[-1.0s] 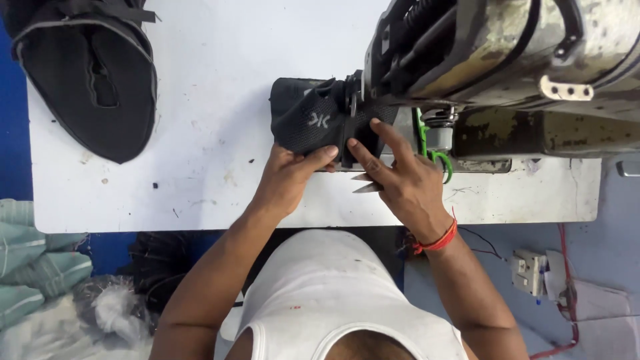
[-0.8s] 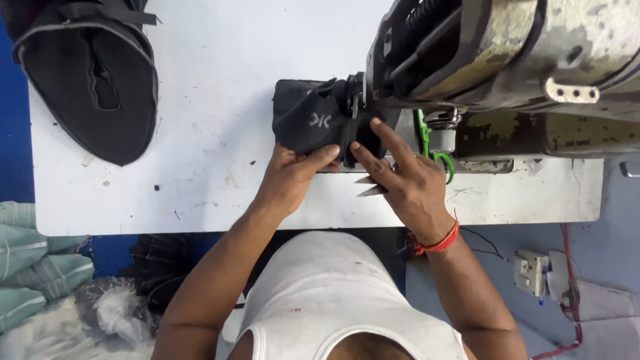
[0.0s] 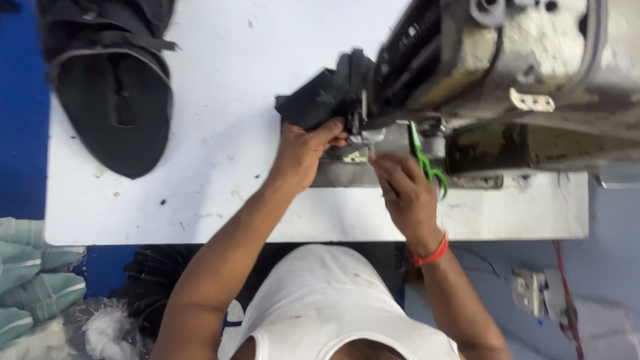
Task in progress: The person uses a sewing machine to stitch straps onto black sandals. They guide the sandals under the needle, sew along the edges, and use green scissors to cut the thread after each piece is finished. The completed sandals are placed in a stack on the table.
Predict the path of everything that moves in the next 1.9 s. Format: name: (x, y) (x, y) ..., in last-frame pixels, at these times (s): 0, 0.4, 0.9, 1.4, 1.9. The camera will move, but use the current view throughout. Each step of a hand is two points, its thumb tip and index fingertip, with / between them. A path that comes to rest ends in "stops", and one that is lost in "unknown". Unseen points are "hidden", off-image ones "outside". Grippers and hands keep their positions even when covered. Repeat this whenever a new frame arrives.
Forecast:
black sandal upper with loose strap: (113, 108) (113, 108) (99, 140) (302, 212) (285, 187)
left hand: (341, 121)/(344, 116) (281, 137)/(284, 141) (113, 72)/(123, 88) (321, 243)/(310, 243) (253, 153)/(261, 164)
right hand: (382, 173)/(373, 160) (359, 212)/(358, 204) (362, 213)/(356, 201) (341, 247)/(331, 237) (397, 283)/(387, 278)

